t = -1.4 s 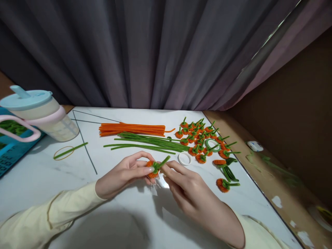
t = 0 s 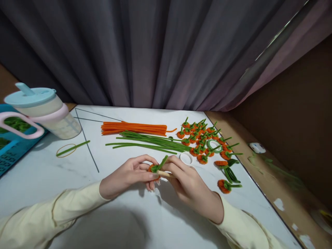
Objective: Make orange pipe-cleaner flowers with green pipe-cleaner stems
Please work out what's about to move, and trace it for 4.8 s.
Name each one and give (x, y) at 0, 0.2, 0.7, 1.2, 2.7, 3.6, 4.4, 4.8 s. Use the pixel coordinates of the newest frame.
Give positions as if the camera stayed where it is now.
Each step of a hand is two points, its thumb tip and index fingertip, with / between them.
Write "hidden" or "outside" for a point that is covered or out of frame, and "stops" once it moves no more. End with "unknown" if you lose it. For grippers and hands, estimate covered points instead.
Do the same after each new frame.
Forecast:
orange pipe-cleaner flower with green stem: (155, 170) (155, 172) (155, 172) (155, 174) (156, 179) (156, 181) (155, 182) (154, 184)
wooden stick: (168, 175) (167, 173) (175, 177) (179, 170) (178, 189) (178, 196) (179, 182) (180, 180)
left hand: (159, 174)/(158, 166) (157, 175)/(157, 169) (157, 174)/(153, 171) (158, 175)/(155, 173) (156, 174)/(156, 171) (157, 179)/(154, 176) stops
right hand: (170, 174)/(161, 177) (170, 174)/(164, 180) (169, 174)/(161, 178) (160, 174)/(165, 171) (175, 175)/(162, 173) (175, 180)/(162, 181) (172, 180)/(162, 187) (173, 178)/(164, 171)

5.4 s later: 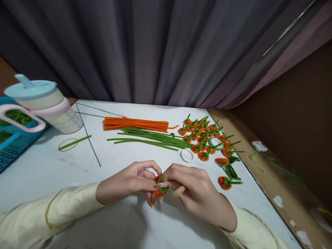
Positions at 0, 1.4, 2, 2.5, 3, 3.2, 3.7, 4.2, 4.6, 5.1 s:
orange pipe-cleaner flower with green stem: (161, 186) (160, 187) (161, 189) (161, 169) (161, 165) (161, 164) (162, 169) (161, 174) stops
wooden stick: (179, 191) hidden (176, 199) stops
left hand: (165, 185)/(161, 182) (161, 184)/(159, 179) (162, 191)/(159, 184) (157, 162)/(152, 180) (163, 169)/(157, 180) (158, 168)/(154, 181) (150, 179)/(156, 180) (159, 165)/(156, 168) (161, 168)/(159, 167) (160, 169)/(158, 170)
right hand: (170, 181)/(162, 191) (179, 202)/(166, 193) (168, 189)/(171, 198) (175, 179)/(168, 183) (171, 180)/(161, 176) (169, 176)/(161, 178) (165, 175)/(168, 180) (164, 176)/(166, 185) (165, 177)/(164, 173) (162, 174)/(161, 174)

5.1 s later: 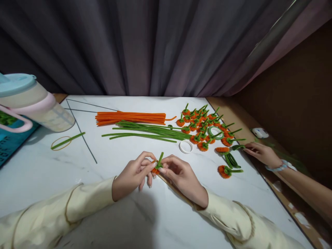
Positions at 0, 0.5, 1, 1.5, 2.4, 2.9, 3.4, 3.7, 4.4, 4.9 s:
left hand: (157, 162)/(156, 163) (155, 170)/(158, 165) (154, 171)/(160, 169) (155, 170)/(159, 175) (154, 171)/(160, 175) (157, 173)/(163, 173) (157, 172)/(162, 174) (156, 171)/(162, 168) (158, 174)/(163, 171) (156, 174)/(163, 171)
right hand: (159, 168)/(159, 167) (159, 171)/(160, 168) (157, 171)/(159, 168) (160, 170)/(159, 171) (161, 170)/(158, 175) (162, 171)/(157, 176) (162, 169)/(158, 174) (161, 171)/(159, 171) (166, 177)/(161, 171) (167, 180)/(160, 173)

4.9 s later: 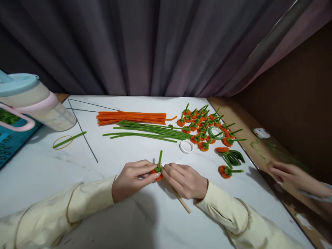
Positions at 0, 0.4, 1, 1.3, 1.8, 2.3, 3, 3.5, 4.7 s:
orange pipe-cleaner flower with green stem: (158, 171) (159, 170) (158, 164) (157, 162) (161, 169) (163, 169) (163, 165) stops
left hand: (157, 173)/(163, 171) (158, 170)/(164, 167) (156, 165)/(161, 161) (155, 165)/(153, 154) (158, 172)/(158, 171) (158, 166)/(156, 175) (159, 166)/(156, 172) (159, 168)/(156, 174) (160, 159)/(160, 158)
right hand: (167, 179)/(161, 173) (168, 177)/(161, 171) (161, 171)/(163, 175) (162, 167)/(162, 165) (165, 167)/(164, 172) (169, 165)/(167, 170) (170, 163)/(166, 168) (169, 171)/(166, 173) (164, 164)/(167, 171)

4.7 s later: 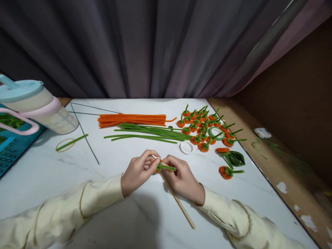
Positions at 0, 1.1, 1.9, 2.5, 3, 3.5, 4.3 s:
orange pipe-cleaner flower with green stem: (160, 167) (162, 168) (162, 169) (163, 168) (162, 162) (159, 168) (162, 158)
left hand: (159, 161)/(159, 159) (162, 158)/(162, 166) (162, 161)/(166, 166) (160, 163)/(165, 166) (160, 157)/(160, 165) (159, 159)/(157, 168) (158, 164)/(160, 161)
right hand: (164, 165)/(166, 172) (169, 169)/(165, 172) (169, 166)/(167, 171) (168, 162)/(167, 169) (171, 158)/(167, 156) (169, 162)/(163, 164) (169, 159)/(171, 176)

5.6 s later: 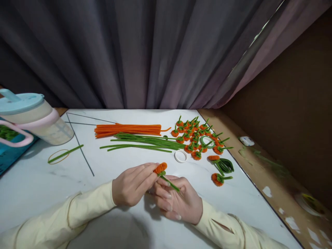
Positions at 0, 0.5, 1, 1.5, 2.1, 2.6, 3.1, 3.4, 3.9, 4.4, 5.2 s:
orange pipe-cleaner flower with green stem: (161, 171) (162, 173) (161, 173) (162, 173) (162, 174) (163, 175) (164, 180) (163, 176) (161, 170) (159, 190) (159, 198)
left hand: (152, 184)/(160, 177) (153, 186)/(159, 178) (154, 181)/(158, 176) (154, 182)/(158, 176) (155, 184)/(158, 178) (156, 186)/(158, 181) (153, 193)/(160, 185) (155, 188)/(159, 182) (157, 181)/(160, 174) (161, 187)/(162, 184) (169, 198)/(164, 198)
right hand: (165, 182)/(168, 186) (167, 183)/(165, 189) (163, 185)/(168, 192) (163, 185)/(168, 193) (164, 179)/(169, 192) (165, 184)/(166, 195) (164, 190)/(168, 197) (162, 186)/(164, 188) (164, 178)/(164, 186) (164, 199)/(164, 196) (171, 201)/(175, 216)

